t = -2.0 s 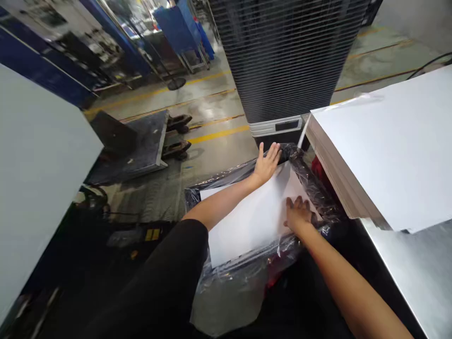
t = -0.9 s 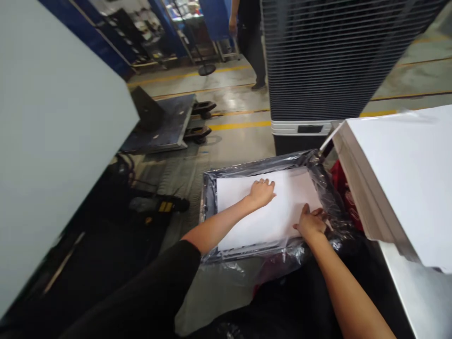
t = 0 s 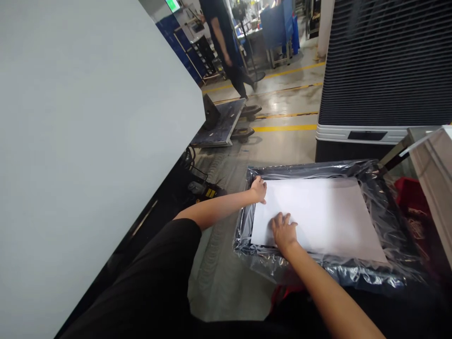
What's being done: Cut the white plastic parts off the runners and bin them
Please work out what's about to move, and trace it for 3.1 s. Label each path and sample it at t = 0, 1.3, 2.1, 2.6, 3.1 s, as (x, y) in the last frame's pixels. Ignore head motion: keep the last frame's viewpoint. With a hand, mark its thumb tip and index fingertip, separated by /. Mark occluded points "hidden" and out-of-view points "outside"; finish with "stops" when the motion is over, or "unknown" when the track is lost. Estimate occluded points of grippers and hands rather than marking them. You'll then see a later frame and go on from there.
white paper sheet: (316, 217) hidden hidden (334, 227) (334, 227)

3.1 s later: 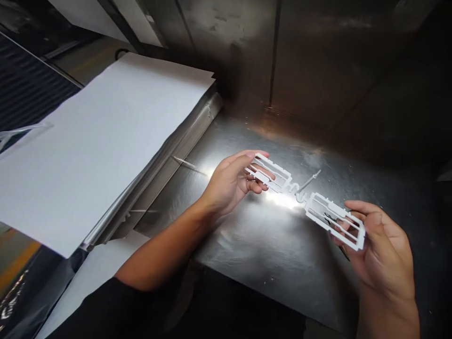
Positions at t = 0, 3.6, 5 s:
white plastic slotted frame: (269, 173) (267, 183) (266, 170)
white plastic slotted frame: (335, 221) (325, 216) (332, 211)
left hand: (262, 151)/(267, 158) (217, 161)/(280, 170) (235, 134)/(273, 157)
right hand: (365, 208)/(345, 204) (344, 201)/(340, 205) (381, 206)/(350, 207)

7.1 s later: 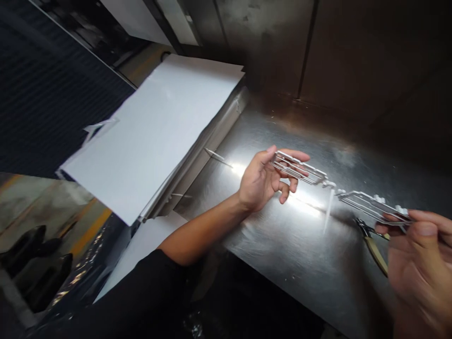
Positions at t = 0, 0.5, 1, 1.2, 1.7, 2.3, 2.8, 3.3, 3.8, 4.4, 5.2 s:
yellow-handled side cutters: (372, 242) (372, 242) (372, 242) (372, 242) (372, 242) (372, 242) (372, 242) (364, 228) (352, 222) (344, 218) (349, 216)
white plastic slotted frame: (299, 168) (303, 170) (301, 168) (302, 170) (303, 171) (299, 169) (303, 172) (302, 173) (308, 178) (318, 190) (322, 195)
white plastic slotted frame: (376, 209) (377, 208) (374, 208) (376, 208) (375, 209) (371, 211) (395, 181) (402, 183) (395, 185) (409, 199) (420, 212)
white wavy plastic runner: (333, 188) (335, 188) (333, 188) (335, 190) (335, 191) (329, 189) (343, 175) (344, 177) (348, 180) (361, 193) (366, 201)
left hand: (280, 141)/(308, 161) (284, 145)/(310, 164) (279, 135)/(307, 164) (277, 137)/(309, 165) (282, 138)/(306, 169) (284, 137)/(299, 166) (297, 168)/(302, 160) (296, 169)/(301, 161) (301, 175)/(311, 163) (313, 188)/(324, 171) (317, 193)/(326, 179)
right hand: (410, 218)/(411, 213) (412, 214)/(409, 211) (418, 213)/(406, 211) (390, 213)/(408, 211) (380, 212)/(398, 210) (385, 212)/(395, 208) (405, 214)/(426, 196) (361, 237)/(368, 222) (356, 224)/(334, 220) (346, 219)/(327, 214) (348, 220)/(329, 216)

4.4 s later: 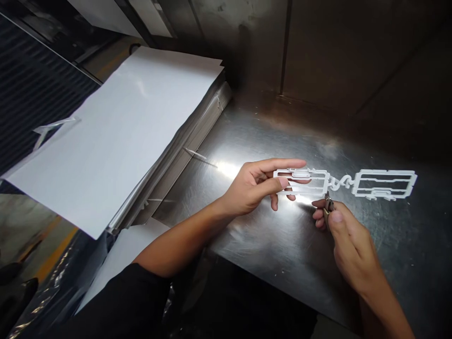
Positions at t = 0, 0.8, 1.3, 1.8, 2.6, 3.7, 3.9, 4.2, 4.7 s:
yellow-handled side cutters: (328, 209) (336, 207) (337, 207) (326, 210) (285, 214) (317, 204) stops
white plastic slotted frame: (301, 183) (305, 187) (306, 188) (300, 195) (279, 227) stops
white plastic slotted frame: (384, 185) (395, 196) (393, 197) (378, 195) (306, 165) (294, 184) stops
white wavy plastic runner: (341, 183) (347, 190) (346, 190) (334, 193) (282, 192) (334, 186) (334, 187) stops
left hand: (296, 181)/(306, 163) (300, 186)/(309, 172) (301, 187)/(308, 172) (299, 192)/(303, 174) (304, 174)/(294, 188) (315, 193)/(308, 199) (316, 195)/(310, 198) (317, 196)/(312, 200) (318, 197)/(311, 204)
right hand: (330, 210)/(313, 206) (332, 210)/(315, 209) (331, 211)/(316, 211) (319, 213)/(320, 222) (291, 219)/(298, 224) (320, 213)/(337, 182) (319, 212)/(337, 181) (319, 212)/(340, 181) (319, 212)/(342, 180)

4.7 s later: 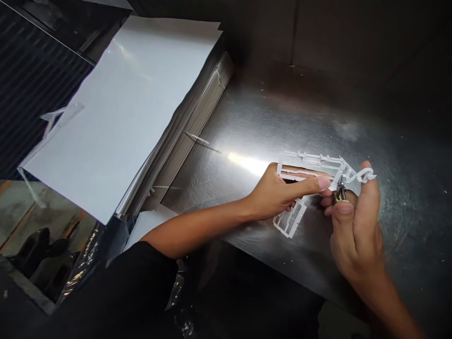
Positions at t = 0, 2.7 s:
white plastic slotted frame: (290, 217) (132, 281)
white plastic slotted frame: (310, 171) (88, 266)
left hand: (338, 183)/(328, 191) (124, 243)/(142, 242)

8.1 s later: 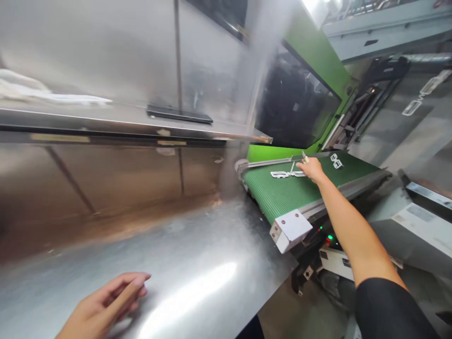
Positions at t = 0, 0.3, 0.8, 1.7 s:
yellow-handled side cutters: (305, 158) (299, 155) (217, 237) (209, 227)
pair of white plastic frames on a runner: (290, 174) (288, 170) (203, 234) (170, 264)
left hand: (146, 277)/(149, 284) (141, 272)/(145, 280) (130, 270)/(167, 258) (82, 264)/(133, 271)
right hand: (297, 161)/(301, 163) (287, 154)/(291, 159) (203, 233)/(201, 233) (199, 233)/(196, 230)

